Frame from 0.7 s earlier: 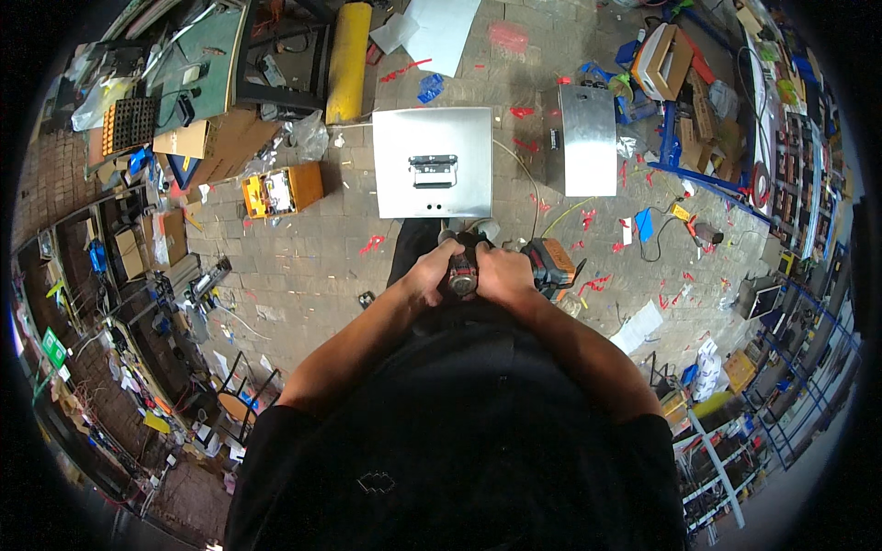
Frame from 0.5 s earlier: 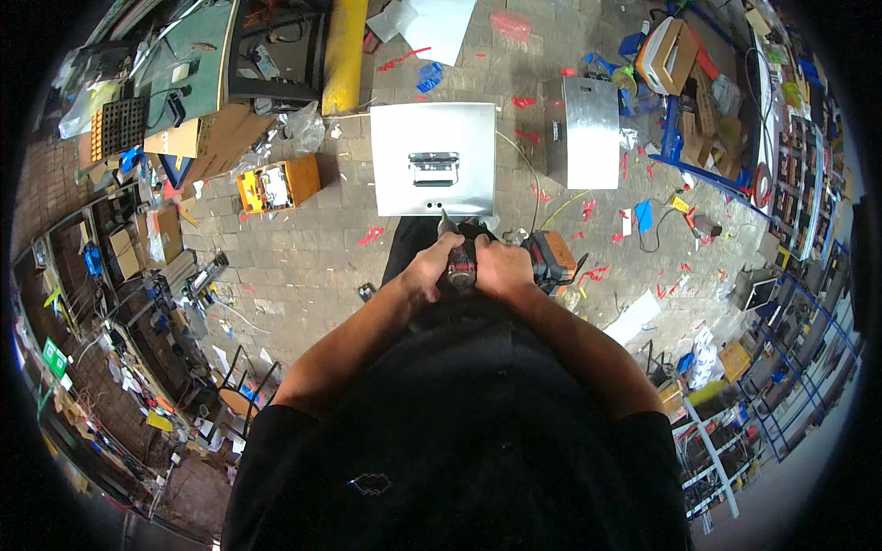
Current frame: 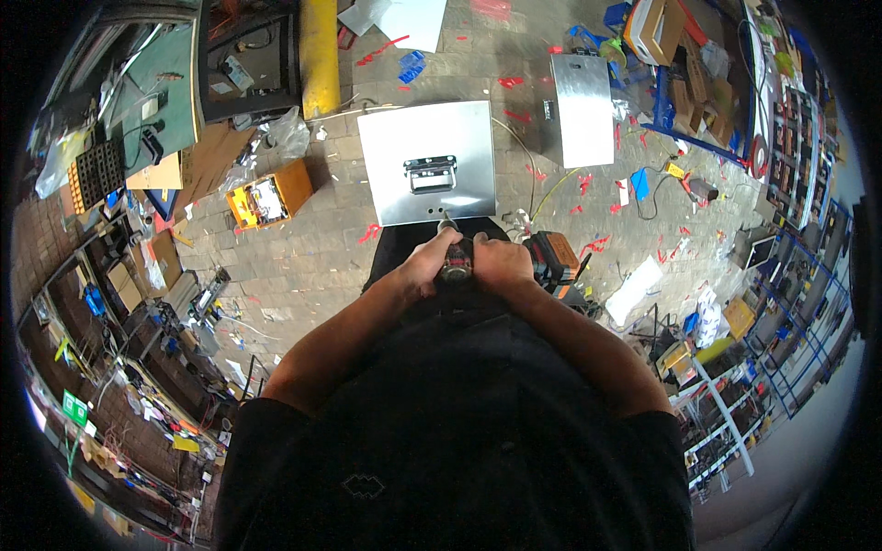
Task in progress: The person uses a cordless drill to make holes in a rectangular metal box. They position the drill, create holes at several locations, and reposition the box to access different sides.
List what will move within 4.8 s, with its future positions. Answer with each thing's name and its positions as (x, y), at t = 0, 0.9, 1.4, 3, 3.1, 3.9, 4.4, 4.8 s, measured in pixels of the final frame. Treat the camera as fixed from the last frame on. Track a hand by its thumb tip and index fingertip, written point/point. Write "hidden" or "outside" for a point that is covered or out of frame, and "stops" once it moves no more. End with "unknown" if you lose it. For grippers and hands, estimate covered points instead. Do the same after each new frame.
right hand: (480, 254)/(487, 249) (467, 247)/(474, 245) (471, 247)/(477, 247) (468, 250)/(473, 253) (468, 250)/(473, 253) (468, 261)/(476, 258) (470, 258)/(475, 261) (464, 264)/(473, 261)

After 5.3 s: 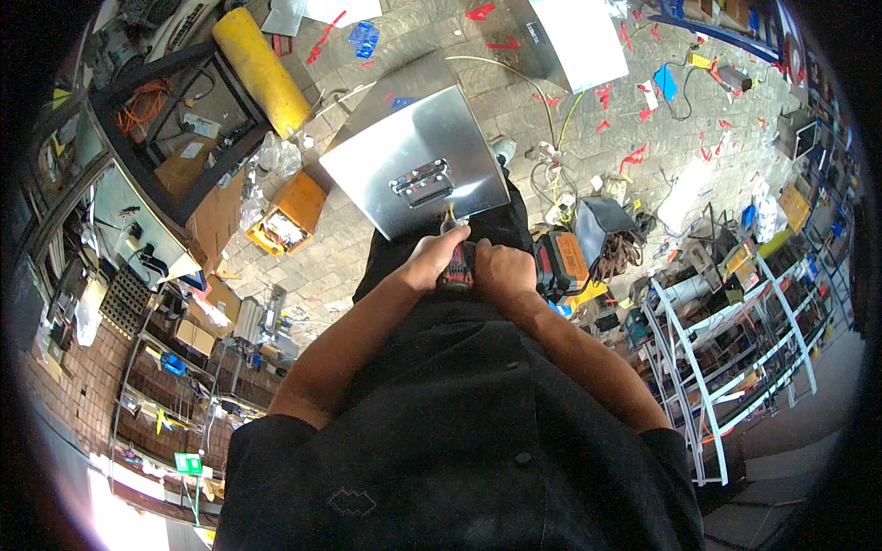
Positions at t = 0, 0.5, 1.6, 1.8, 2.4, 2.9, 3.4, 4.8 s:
cordless drill with orange battery: (460, 263) (461, 264) (459, 265) (459, 266) (460, 265) (461, 269) (456, 270) (490, 260)
rectangular metal box with handle: (419, 164) (419, 164) (419, 162) (419, 162) (418, 161) (415, 165) (411, 168) (407, 185)
left hand: (465, 228)/(467, 245) (467, 227)/(468, 244) (466, 228)/(465, 246) (466, 228)/(465, 247) (465, 228)/(464, 246) (464, 232)/(463, 253) (461, 231)/(461, 253) (471, 227)/(486, 248)
right hand: (479, 268)/(490, 258) (478, 272)/(489, 258) (472, 274)/(485, 260) (480, 260)/(485, 260) (482, 260)/(487, 260) (480, 266)/(489, 262) (474, 270)/(484, 262) (507, 259)/(507, 238)

